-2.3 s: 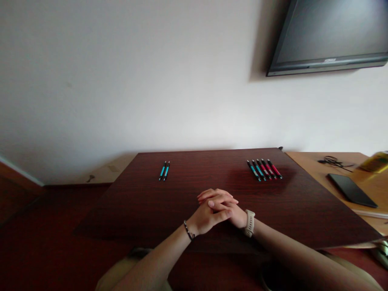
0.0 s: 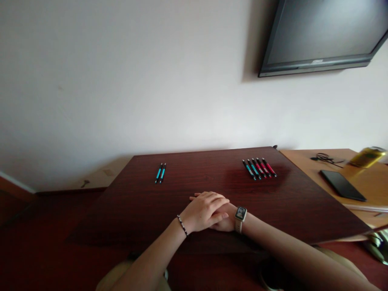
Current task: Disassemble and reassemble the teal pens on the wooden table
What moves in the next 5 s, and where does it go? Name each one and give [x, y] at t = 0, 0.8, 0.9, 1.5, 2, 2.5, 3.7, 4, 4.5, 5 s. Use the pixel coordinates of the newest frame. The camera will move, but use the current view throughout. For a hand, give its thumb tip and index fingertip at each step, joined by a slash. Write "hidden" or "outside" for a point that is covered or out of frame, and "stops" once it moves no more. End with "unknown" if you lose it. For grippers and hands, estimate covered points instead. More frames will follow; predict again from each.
teal pen (barrel): [163, 173] [161, 172] [162, 172] [165, 172] [190, 178] [200, 185] [203, 183] stops
left hand: [228, 216]/[230, 203] [163, 177]/[159, 178] [163, 178]/[159, 180] [163, 179]/[160, 183] [181, 183]/[180, 186] [189, 186]/[189, 187] [190, 182]/[187, 191] [189, 181]/[187, 191] [190, 181]/[190, 187] [188, 181]/[187, 190]

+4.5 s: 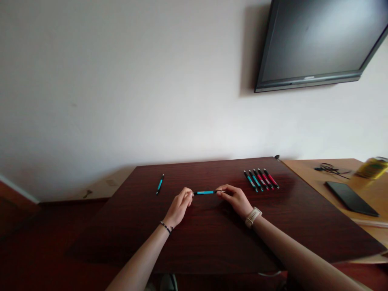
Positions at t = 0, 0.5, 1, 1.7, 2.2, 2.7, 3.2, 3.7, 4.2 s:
left hand: [191, 193]/[192, 199] [190, 193]/[188, 202] [191, 194]/[191, 198] [189, 192]/[189, 200] [191, 194]/[191, 197] [191, 193]/[190, 197] [188, 192]/[188, 197] [174, 202]/[173, 203] [176, 203]/[176, 204]

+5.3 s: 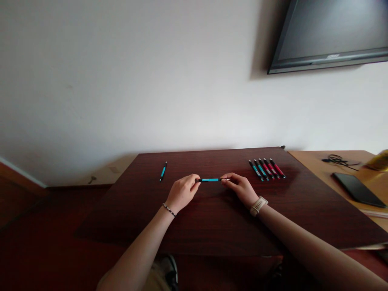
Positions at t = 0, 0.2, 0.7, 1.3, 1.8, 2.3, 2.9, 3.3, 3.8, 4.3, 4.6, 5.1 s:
left hand: [198, 183]/[199, 182] [198, 182]/[200, 180] [199, 182]/[201, 181] [199, 179]/[199, 186] [200, 182]/[200, 179] [200, 180]/[200, 182] [202, 180]/[201, 181] [202, 181]/[202, 180] [203, 181]/[203, 180] [203, 179]/[202, 183] [201, 176]/[200, 188] [205, 183]/[206, 174]

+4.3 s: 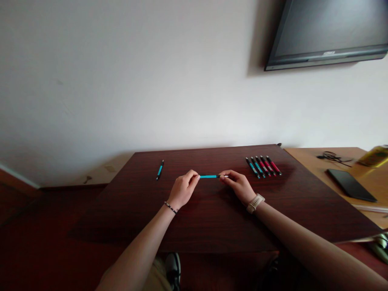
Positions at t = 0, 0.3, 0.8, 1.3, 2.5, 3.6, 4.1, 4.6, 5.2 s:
teal pen (barrel): [209, 176] [209, 177] [209, 176] [209, 177] [207, 178] [204, 183] [205, 181] stops
left hand: [199, 177]/[198, 181] [198, 174]/[196, 186] [201, 180]/[202, 172] [200, 176]/[200, 171] [198, 173]/[200, 172] [198, 181]/[197, 189] [207, 184]/[208, 178] [206, 182]/[207, 182] [205, 176]/[203, 186]

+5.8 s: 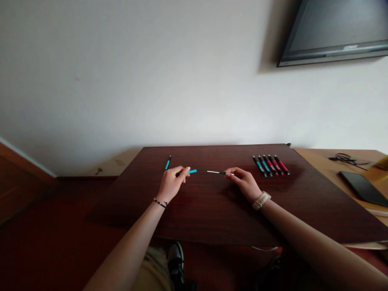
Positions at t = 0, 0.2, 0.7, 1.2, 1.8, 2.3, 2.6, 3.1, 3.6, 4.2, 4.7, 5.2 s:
teal pen (barrel): [190, 172] [182, 172] [186, 185] [187, 186] [193, 182] [192, 190] [188, 192] [189, 190] [191, 182] [194, 179] stops
black pen grip with ink refill: [221, 172] [221, 173] [220, 173] [219, 176] [219, 177] [229, 170] [227, 173] [227, 174] [225, 175] stops
small white pen clicker piece: hidden hidden hidden [217, 173] [217, 173] [217, 173] [215, 172] [215, 172] [214, 174] [213, 180] [213, 180] [213, 184]
left hand: [189, 168]/[188, 179] [183, 171]/[183, 176] [189, 185]/[189, 186] [190, 186]/[190, 187] [189, 187]/[191, 188] [194, 195]/[194, 193] [193, 201]/[194, 193] [192, 198]/[187, 201] [195, 189]/[189, 192] [198, 189]/[189, 191] [206, 183]/[200, 182] [217, 182]/[216, 180]
right hand: [228, 175]/[226, 175] [227, 175]/[226, 174] [227, 175]/[226, 175] [224, 177]/[224, 177] [224, 177]/[223, 177] [233, 170]/[233, 170] [231, 174]/[231, 173] [229, 175]/[229, 174] stops

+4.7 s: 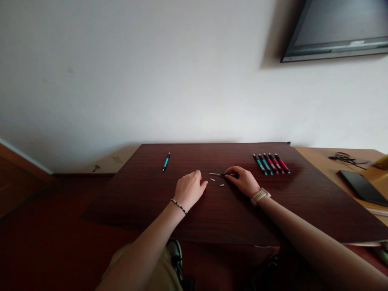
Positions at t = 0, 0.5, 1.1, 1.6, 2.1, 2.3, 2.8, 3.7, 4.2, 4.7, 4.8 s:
small white pen clicker piece: [213, 180] [213, 183] [212, 187] [209, 187] [205, 187] [204, 188] [199, 183] stops
left hand: [205, 182]/[200, 181] [217, 181]/[216, 179] [210, 182]/[209, 183] [215, 190]/[213, 185] [206, 189]/[205, 188] [204, 190]/[203, 189] [200, 185]/[199, 184] [197, 184]/[197, 182] [195, 191]/[199, 176] [191, 191]/[194, 177] [191, 191]/[195, 177]

